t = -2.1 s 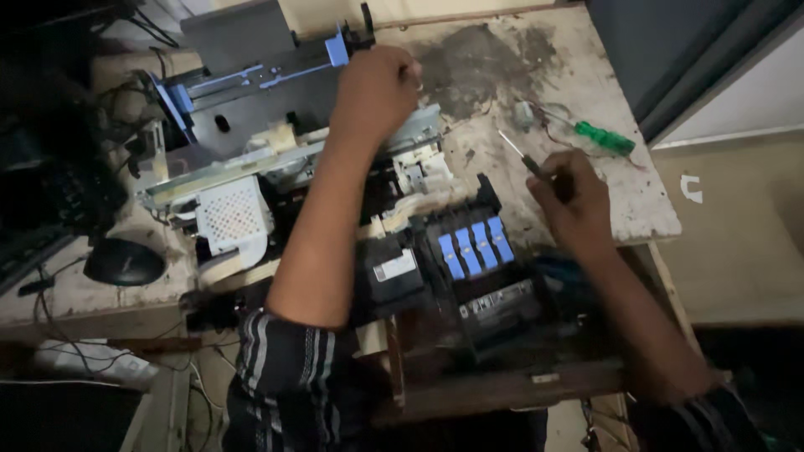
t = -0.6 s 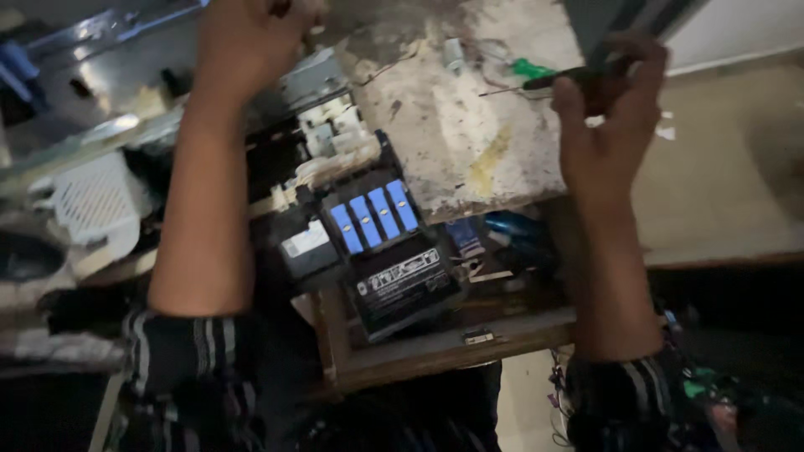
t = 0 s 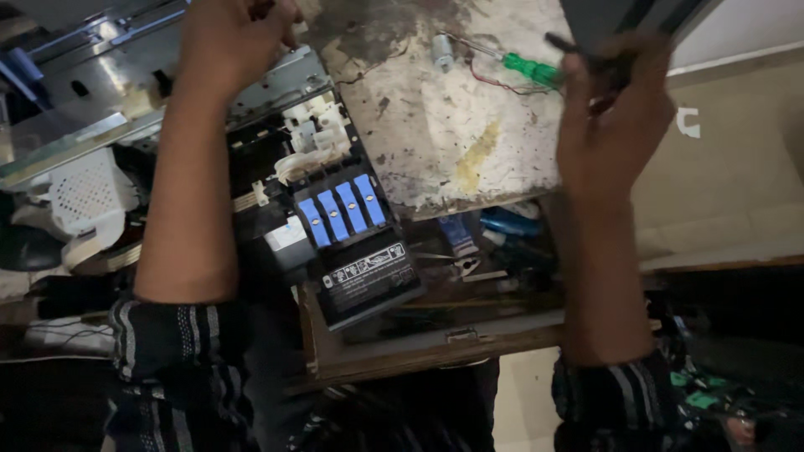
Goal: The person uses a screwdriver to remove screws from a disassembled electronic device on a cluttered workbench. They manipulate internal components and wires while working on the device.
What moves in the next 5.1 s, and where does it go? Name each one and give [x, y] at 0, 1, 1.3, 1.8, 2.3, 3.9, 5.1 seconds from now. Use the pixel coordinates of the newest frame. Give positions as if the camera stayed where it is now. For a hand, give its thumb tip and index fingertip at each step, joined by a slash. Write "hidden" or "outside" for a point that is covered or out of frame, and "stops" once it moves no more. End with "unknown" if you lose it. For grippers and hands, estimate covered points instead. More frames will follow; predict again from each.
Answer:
black-handled screwdriver: [588, 55] [440, 100] [392, 109] outside [291, 9] [391, 8] hidden
left hand: [291, 6]/[286, 13] [268, 40]/[261, 21] [198, 135]/[169, 82] [150, 164]/[132, 72] [149, 155]/[134, 55] [159, 128]/[164, 61] [135, 156]/[143, 115]
right hand: [575, 63]/[607, 62] [460, 115]/[485, 111] [397, 126]/[398, 109] outside outside outside unknown

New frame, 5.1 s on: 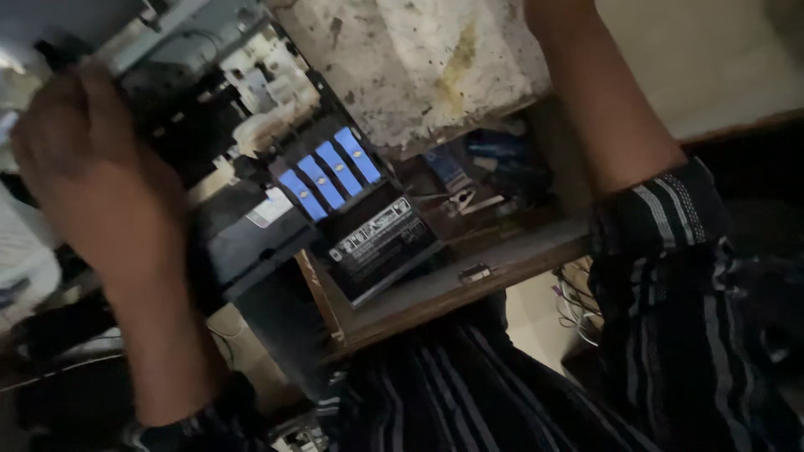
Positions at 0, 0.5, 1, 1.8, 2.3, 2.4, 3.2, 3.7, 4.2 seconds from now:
left hand: [104, 139]/[94, 87] [80, 177]/[83, 111] [19, 201]/[23, 145] [89, 134]/[98, 100] [109, 127]/[119, 87] [105, 127]/[113, 83] [104, 82]/[99, 34] [102, 74]/[92, 15] [90, 91]/[70, 30]

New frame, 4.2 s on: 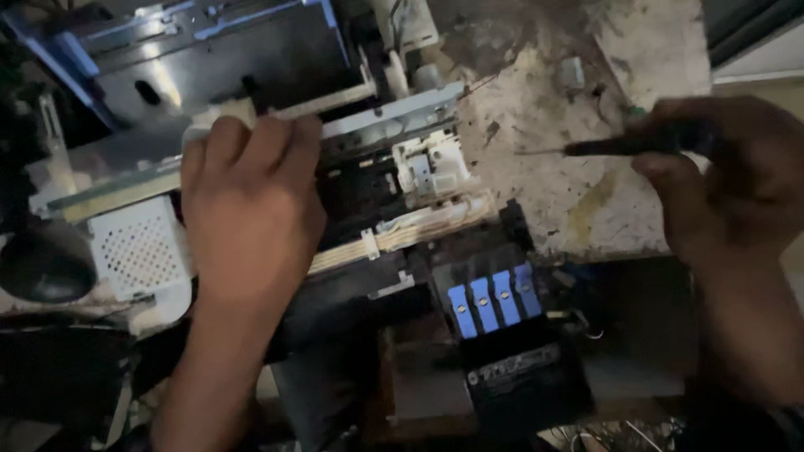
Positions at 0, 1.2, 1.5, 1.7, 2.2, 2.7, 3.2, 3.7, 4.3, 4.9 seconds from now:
black-handled screwdriver: [609, 147] [473, 138] [462, 151] [466, 154] [487, 176] [570, 241] [575, 220] [582, 218] [567, 198] [574, 193]
left hand: [293, 176]/[307, 123] [284, 180]/[300, 134] [283, 184]/[300, 135] [281, 183]/[296, 133] [298, 190]/[301, 154] [427, 228]/[434, 206] [451, 213]/[452, 194] [458, 216]/[452, 203] [456, 212]/[450, 200] [461, 220]/[453, 202]
right hand: [634, 145]/[665, 101] [485, 144]/[480, 102] [472, 161]/[465, 126] [476, 163]/[468, 132] [513, 180]/[530, 133] [632, 251]/[696, 232] [639, 231]/[697, 205] [648, 241]/[698, 209] [630, 213]/[651, 198] [642, 210]/[665, 194]

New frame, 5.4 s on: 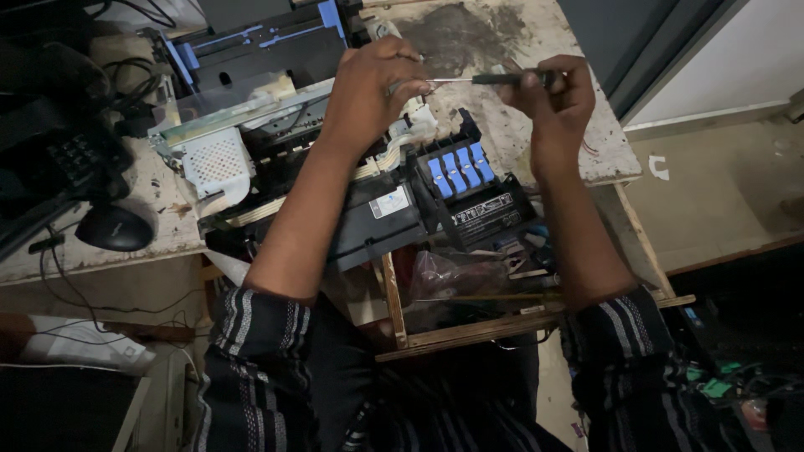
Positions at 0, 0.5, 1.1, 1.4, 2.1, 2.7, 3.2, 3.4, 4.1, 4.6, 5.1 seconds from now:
black-handled screwdriver: [495, 79] [471, 113] [464, 112] [473, 103] [409, 114] [402, 118] [402, 118] [402, 118] [409, 116] [397, 110] [398, 114]
left hand: [427, 90]/[426, 80] [420, 108]/[418, 94] [390, 99]/[419, 70] [385, 94]/[406, 53] [388, 108]/[383, 60] [387, 107]/[379, 63] [387, 102]/[379, 59] [386, 103]/[378, 58] [373, 102]/[378, 59] [364, 87]/[375, 61] [368, 86]/[379, 65]
right hand: [525, 77]/[535, 69] [490, 119]/[494, 128] [480, 119]/[482, 116] [488, 108]/[495, 109] [411, 129]/[426, 122] [402, 131]/[425, 130] [404, 132]/[419, 127] [405, 131]/[419, 127] [411, 131]/[436, 134] [400, 128]/[409, 102] [399, 117]/[418, 114]

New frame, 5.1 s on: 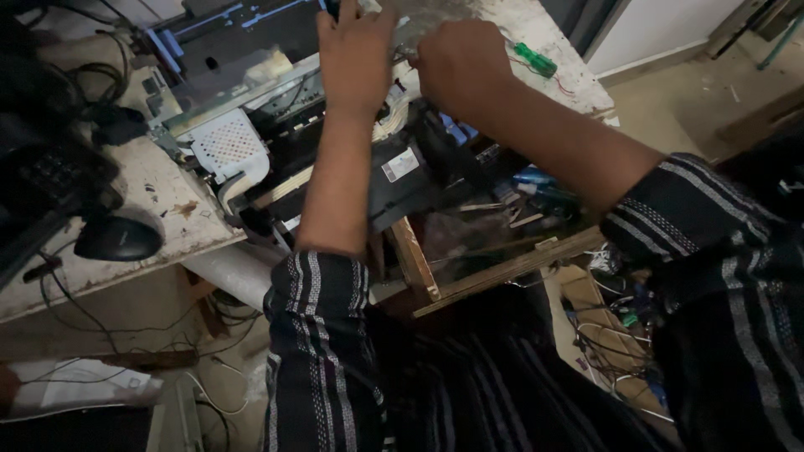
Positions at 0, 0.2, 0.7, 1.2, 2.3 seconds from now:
right hand: [416, 65]/[434, 61] [421, 65]/[421, 46] [426, 65]/[424, 60] [423, 66]/[428, 50] [422, 70]/[423, 50]

